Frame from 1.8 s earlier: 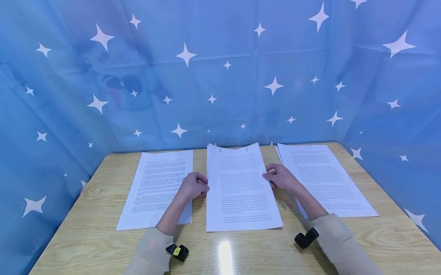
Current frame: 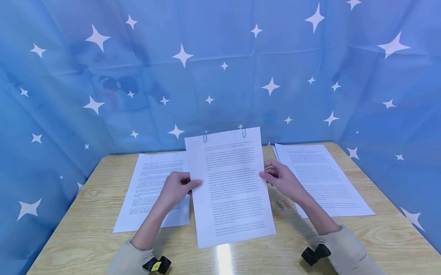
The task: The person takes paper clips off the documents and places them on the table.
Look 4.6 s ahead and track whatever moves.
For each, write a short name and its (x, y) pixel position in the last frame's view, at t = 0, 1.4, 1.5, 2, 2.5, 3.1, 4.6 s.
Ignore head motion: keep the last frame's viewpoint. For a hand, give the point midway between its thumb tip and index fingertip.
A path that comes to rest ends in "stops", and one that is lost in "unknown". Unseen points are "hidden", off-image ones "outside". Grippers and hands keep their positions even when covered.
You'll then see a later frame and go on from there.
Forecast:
white printed document: (229, 186) (227, 193) (227, 193) (226, 196) (226, 198) (226, 198) (224, 193)
green paper clip: (244, 133) (244, 133) (244, 133) (252, 153) (253, 155) (252, 154) (273, 167)
right hand: (266, 172) (268, 146) (267, 146) (265, 151) (265, 152) (266, 150) (283, 166)

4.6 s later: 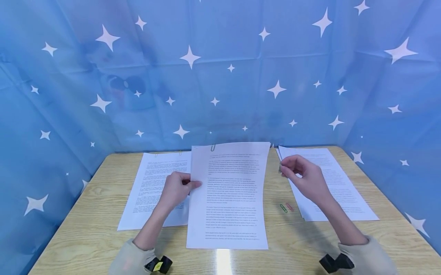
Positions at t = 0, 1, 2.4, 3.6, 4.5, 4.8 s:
green paper clip: (280, 169) (287, 193) (288, 208) stops
right hand: (288, 168) (292, 192) (297, 195) (276, 154) (249, 151) (241, 153)

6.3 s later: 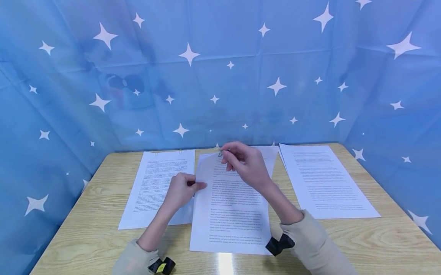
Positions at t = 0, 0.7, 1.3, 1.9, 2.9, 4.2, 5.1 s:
green paper clip: (220, 154) (228, 149) (239, 161) (251, 170) (276, 188) (294, 208) (294, 210)
right hand: (228, 153) (235, 149) (246, 159) (256, 167) (282, 186) (299, 206) (291, 188)

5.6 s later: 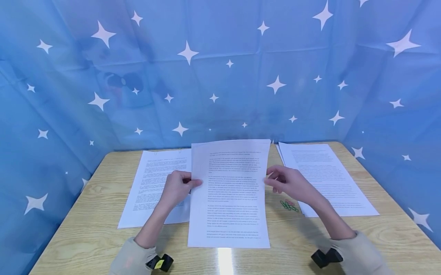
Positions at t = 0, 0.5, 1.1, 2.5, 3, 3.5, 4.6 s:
white printed document: (228, 193) (230, 189) (235, 178) (239, 178) stops
left hand: (206, 182) (207, 180) (207, 180) (214, 175) (215, 176) (214, 175) (194, 174)
right hand: (271, 180) (270, 182) (273, 171) (270, 170) (271, 171) (272, 170) (253, 165)

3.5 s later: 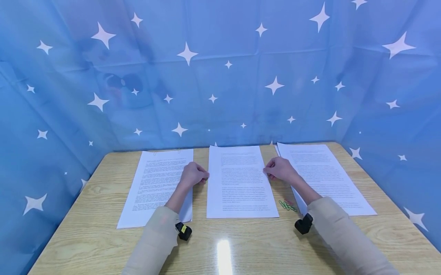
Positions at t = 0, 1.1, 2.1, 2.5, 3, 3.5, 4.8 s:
left hand: (213, 175) (193, 174) (161, 179) (148, 181) (138, 184) (135, 190) (134, 188)
right hand: (271, 170) (251, 165) (212, 180) (202, 182) (200, 185) (195, 186) (197, 177)

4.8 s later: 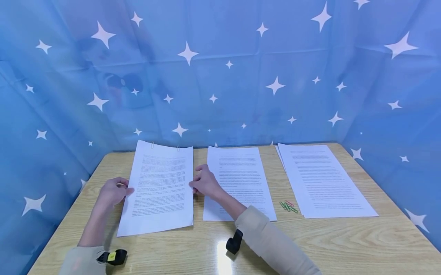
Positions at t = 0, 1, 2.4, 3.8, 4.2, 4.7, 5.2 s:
white printed document: (160, 187) (164, 182) (208, 176) (230, 185) (230, 191) (230, 194) (229, 195)
yellow paper clip: (178, 150) (178, 150) (178, 150) (178, 150) (265, 147) (266, 151) (276, 144)
left hand: (134, 188) (141, 180) (185, 177) (207, 179) (210, 181) stops
right hand: (197, 177) (201, 176) (246, 171) (272, 149) (275, 148) (276, 149) (287, 143)

